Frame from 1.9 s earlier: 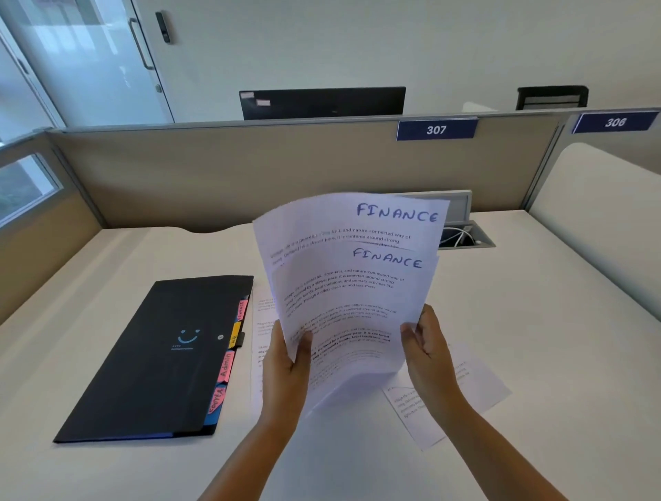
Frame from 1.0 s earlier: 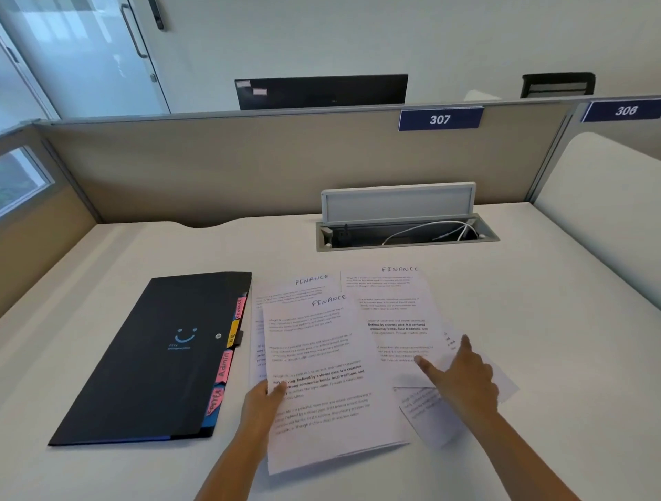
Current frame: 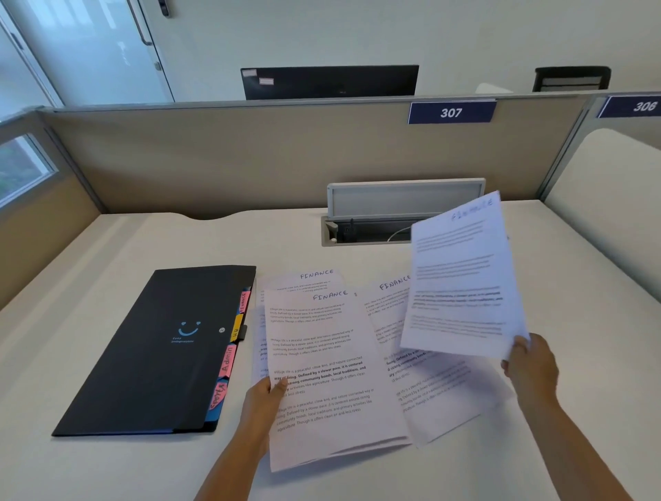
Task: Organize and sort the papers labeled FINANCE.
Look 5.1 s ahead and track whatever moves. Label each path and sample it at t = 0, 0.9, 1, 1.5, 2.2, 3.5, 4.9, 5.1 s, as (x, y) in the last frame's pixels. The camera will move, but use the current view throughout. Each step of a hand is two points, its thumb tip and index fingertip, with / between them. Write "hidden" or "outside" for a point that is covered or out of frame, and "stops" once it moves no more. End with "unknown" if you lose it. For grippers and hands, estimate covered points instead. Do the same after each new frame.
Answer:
stack of FINANCE papers: (328, 373) (332, 447) (329, 449) (330, 370) (356, 287) (348, 355) stops
FINANCE sheet: (463, 281) (327, 360) (326, 366) (330, 368) hidden hidden hidden hidden
FINANCE sheet: (429, 372) (429, 372) (429, 372) (429, 372) (429, 372) (429, 372) (431, 355) (432, 355)
left hand: (284, 378)/(291, 382) (287, 384)/(291, 395) (284, 381)/(288, 398) (281, 373)/(288, 369) (298, 334)/(306, 320) (297, 379)/(299, 374) stops
right hand: (521, 340)/(512, 341) (395, 387)/(385, 392) (391, 391)/(383, 393) (398, 381)/(397, 375) (427, 342)/(413, 335) (436, 356)/(442, 344) (448, 369)/(486, 347) (444, 369)/(481, 356)

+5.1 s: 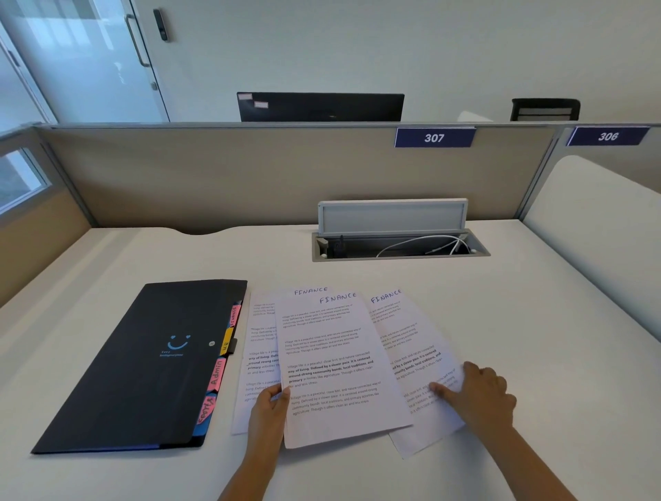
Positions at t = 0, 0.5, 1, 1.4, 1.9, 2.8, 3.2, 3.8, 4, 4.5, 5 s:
stack of FINANCE papers: (337, 364) (341, 365) (342, 366) (322, 384) (329, 358) (377, 319) (376, 323) (370, 329) (364, 323) (393, 342) (396, 341)
FINANCE sheet: (415, 362) (420, 361) (447, 303) (370, 318) (334, 383) (368, 340) hidden hidden hidden hidden hidden
FINANCE sheet: (260, 353) (260, 353) (260, 353) (260, 353) (260, 353) (260, 353) (260, 353) (260, 353) (260, 353) (260, 353) (286, 345)
left hand: (285, 391)/(287, 388) (287, 396)/(286, 390) (286, 393)/(286, 389) (286, 391)/(290, 389) (294, 394)/(296, 391) (316, 364)/(321, 353) (319, 361)/(314, 343) (307, 360)/(317, 347) (305, 383)/(311, 366) (337, 431)/(309, 373) (328, 409)/(308, 370)
right hand: (430, 381)/(466, 369) (470, 372)/(473, 380) (505, 330)/(505, 322) (429, 354)/(425, 347) (380, 402)/(397, 395) (416, 342)/(412, 341) (419, 349)/(417, 331) (416, 354)/(410, 345) (408, 388)/(400, 378) (452, 388)/(449, 380) (458, 385)/(452, 380)

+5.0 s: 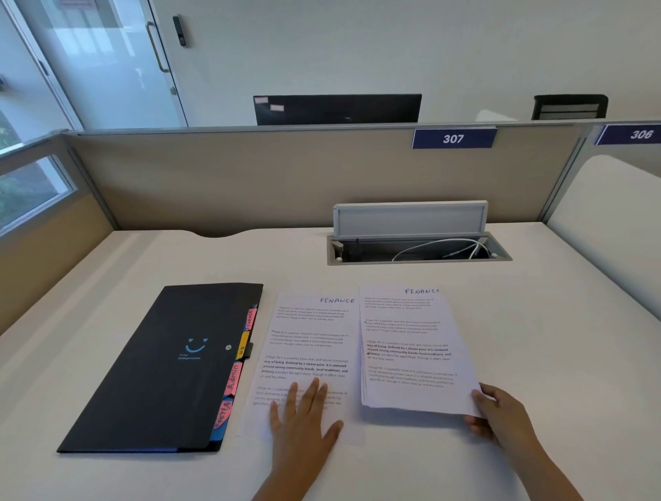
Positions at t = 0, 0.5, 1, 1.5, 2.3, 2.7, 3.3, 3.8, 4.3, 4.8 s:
stack of FINANCE papers: (413, 348) (416, 353) (418, 356) (413, 358) (377, 359) (387, 342) (387, 351) (386, 346) (376, 337) (372, 346)
FINANCE sheet: (308, 362) (310, 367) (314, 367) (386, 394) (380, 380) hidden hidden hidden hidden hidden
left hand: (345, 419)/(324, 377) (350, 421)/(322, 377) (320, 400)/(314, 365) (406, 447)/(396, 449) (336, 378)/(336, 372) (349, 364)/(332, 343) (341, 363)/(325, 344) (339, 386)/(339, 374) (336, 393)/(338, 384) (309, 385)/(316, 385)
right hand: (479, 396)/(473, 390) (485, 400)/(478, 395) (483, 408)/(483, 414) (446, 417)/(446, 430) (420, 420)/(414, 395) (419, 382)/(412, 373) (406, 393)/(400, 373) (418, 413)/(410, 413) (407, 412)/(397, 396) (405, 424)/(398, 407)

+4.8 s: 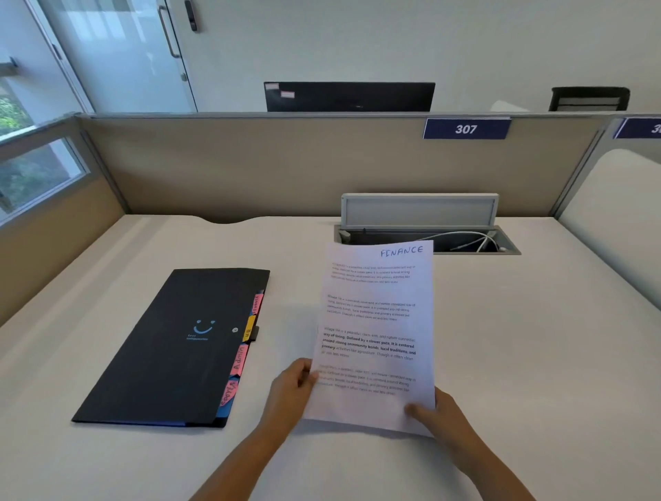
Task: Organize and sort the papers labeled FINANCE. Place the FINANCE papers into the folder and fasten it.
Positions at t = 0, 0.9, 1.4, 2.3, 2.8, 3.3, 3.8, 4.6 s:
stack of FINANCE papers: (376, 333) (370, 345) (371, 343) (391, 324) (365, 299) (359, 327) (368, 329) (353, 319)
black smiley folder with colored tabs: (183, 343) (184, 343) (178, 343) (199, 342) (273, 338) (293, 345) (295, 345) (307, 345)
left hand: (313, 368)/(320, 368) (233, 382)/(203, 350) (219, 386)/(207, 357) (192, 340)/(200, 326) (292, 348)/(296, 327) (317, 344)/(317, 325) (321, 345)/(325, 334) (328, 346)/(334, 336)
right hand: (406, 409)/(400, 393) (409, 407)/(404, 387) (411, 408)/(402, 390) (418, 395)/(416, 373) (386, 380)/(379, 351) (360, 395)/(351, 365) (382, 398)/(365, 374) (324, 377)/(323, 375)

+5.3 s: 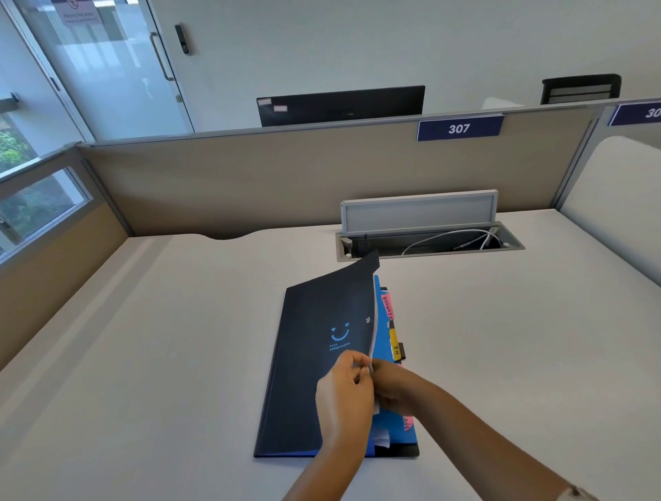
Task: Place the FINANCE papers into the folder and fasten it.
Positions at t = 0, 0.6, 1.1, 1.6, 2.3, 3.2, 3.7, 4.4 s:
black smiley folder with colored tabs: (330, 359) (338, 363) (339, 360) (339, 358) (341, 356) (341, 354) (344, 354) (347, 352)
left hand: (359, 360)/(369, 357) (381, 381)/(378, 361) (314, 385)/(296, 357) (309, 378)/(294, 354) (313, 380)/(297, 354) (310, 378)/(298, 353) (316, 376)/(300, 350) (319, 372)/(306, 346)
right hand: (353, 371)/(347, 377) (411, 368)/(409, 363) (404, 352)/(397, 333) (397, 345)/(401, 350) (400, 345)/(392, 329) (405, 320)/(403, 315) (396, 353)/(383, 327) (389, 347)/(384, 327)

